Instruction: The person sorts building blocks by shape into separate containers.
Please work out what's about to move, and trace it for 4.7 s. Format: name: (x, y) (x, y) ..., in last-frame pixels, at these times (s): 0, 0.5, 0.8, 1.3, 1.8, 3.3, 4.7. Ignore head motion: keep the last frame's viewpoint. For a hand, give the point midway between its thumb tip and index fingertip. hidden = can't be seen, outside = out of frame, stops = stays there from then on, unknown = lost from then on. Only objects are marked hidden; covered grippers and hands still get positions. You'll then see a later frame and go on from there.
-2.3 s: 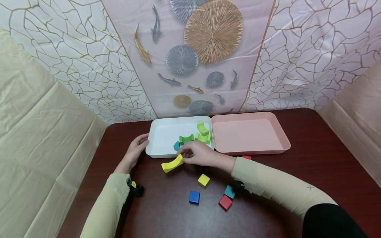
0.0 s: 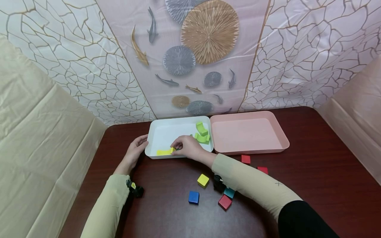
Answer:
right hand: (175, 151) (175, 151) (176, 149) (183, 138) (196, 130) (252, 109) (284, 122)

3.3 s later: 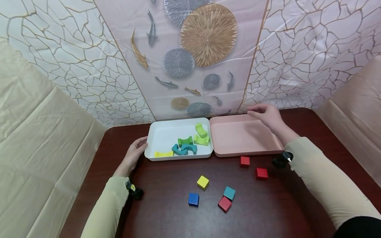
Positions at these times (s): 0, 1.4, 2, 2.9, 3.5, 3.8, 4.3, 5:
left hand: (152, 139) (152, 139) (152, 139) (152, 139) (144, 140) (146, 141) (160, 152) (179, 167)
right hand: (251, 111) (283, 123) (282, 128) stops

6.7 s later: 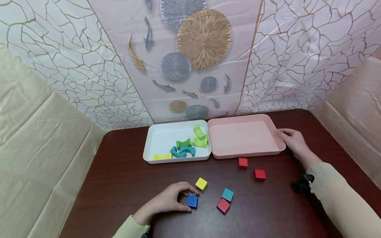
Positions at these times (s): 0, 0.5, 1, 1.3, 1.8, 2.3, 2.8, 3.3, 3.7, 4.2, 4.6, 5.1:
blue cube: (192, 202) (193, 201) (193, 199) (194, 199) (196, 188) (199, 178) (200, 168) (205, 159) (208, 152) (215, 143) (217, 138) (222, 140)
left hand: (199, 201) (198, 201) (199, 199) (200, 198) (201, 186) (204, 176) (205, 166) (210, 157) (213, 150) (219, 142) (222, 137) (227, 139)

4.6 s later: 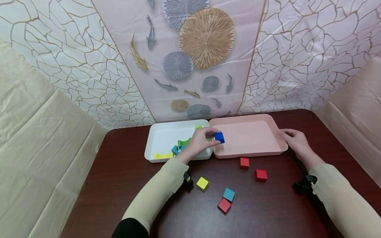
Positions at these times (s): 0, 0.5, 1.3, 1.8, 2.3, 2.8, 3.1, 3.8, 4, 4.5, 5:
blue cube: (219, 138) (224, 140) (223, 145) (226, 147) stops
left hand: (224, 137) (229, 139) (229, 144) (228, 143) (228, 141) (226, 139) (222, 139) (214, 140) (212, 142) (210, 149) (209, 156)

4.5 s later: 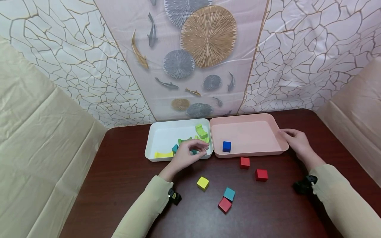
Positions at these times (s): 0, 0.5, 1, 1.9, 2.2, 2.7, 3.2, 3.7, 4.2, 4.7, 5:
yellow cube: (203, 183) (203, 183) (203, 183) (203, 183) (203, 183) (203, 183) (204, 181) (205, 179) (207, 172) (208, 163) (211, 159)
left hand: (211, 148) (209, 156) (209, 165) (209, 178) (209, 181) (207, 182) (208, 180) (209, 178) (211, 170) (213, 161) (215, 157)

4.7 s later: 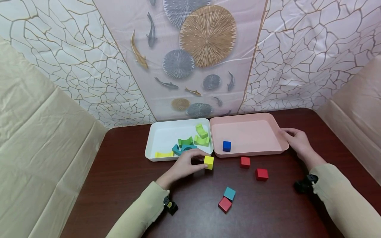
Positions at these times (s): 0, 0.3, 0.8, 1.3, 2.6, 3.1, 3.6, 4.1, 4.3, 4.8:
yellow cube: (208, 163) (211, 159) (215, 151) (219, 141) (224, 134) (224, 135) (222, 136) stops
left hand: (213, 160) (215, 157) (219, 148) (222, 140) (228, 132) (229, 133) (228, 135) (227, 134) stops

